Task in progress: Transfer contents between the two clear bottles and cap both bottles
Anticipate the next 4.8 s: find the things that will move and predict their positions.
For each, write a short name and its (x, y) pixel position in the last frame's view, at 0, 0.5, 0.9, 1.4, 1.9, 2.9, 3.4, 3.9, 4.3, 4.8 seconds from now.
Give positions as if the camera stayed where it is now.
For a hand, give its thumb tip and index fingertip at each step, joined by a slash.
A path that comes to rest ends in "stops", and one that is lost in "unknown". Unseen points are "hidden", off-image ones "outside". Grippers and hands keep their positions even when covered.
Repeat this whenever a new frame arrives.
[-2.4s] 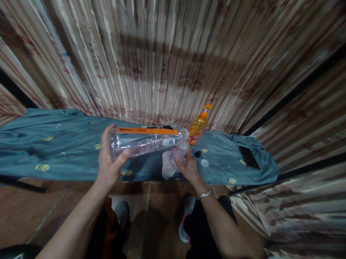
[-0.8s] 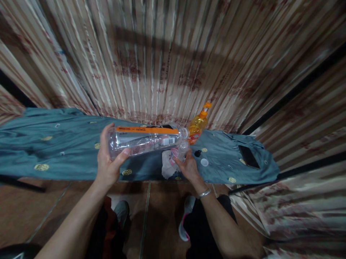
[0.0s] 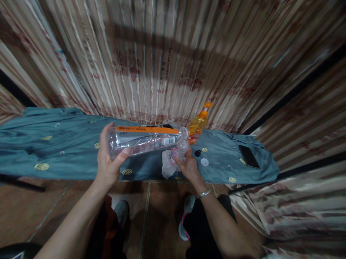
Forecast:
large clear bottle with orange label: (145, 140) (145, 140) (146, 140) (145, 139) (144, 139) (140, 140) (137, 141) stops
left hand: (130, 149)/(114, 124) (130, 149)/(113, 124) (130, 150)/(113, 124) (130, 149)/(113, 124) (130, 149)/(112, 124) (126, 148)/(108, 123) (125, 148)/(106, 122) (123, 148)/(106, 122) (124, 149)/(107, 122) (126, 150)/(107, 122)

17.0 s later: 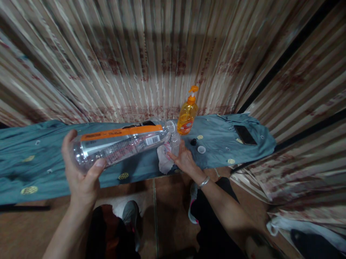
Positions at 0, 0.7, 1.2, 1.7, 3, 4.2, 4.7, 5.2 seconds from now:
left hand: (105, 160)/(73, 132) (104, 159)/(76, 137) stops

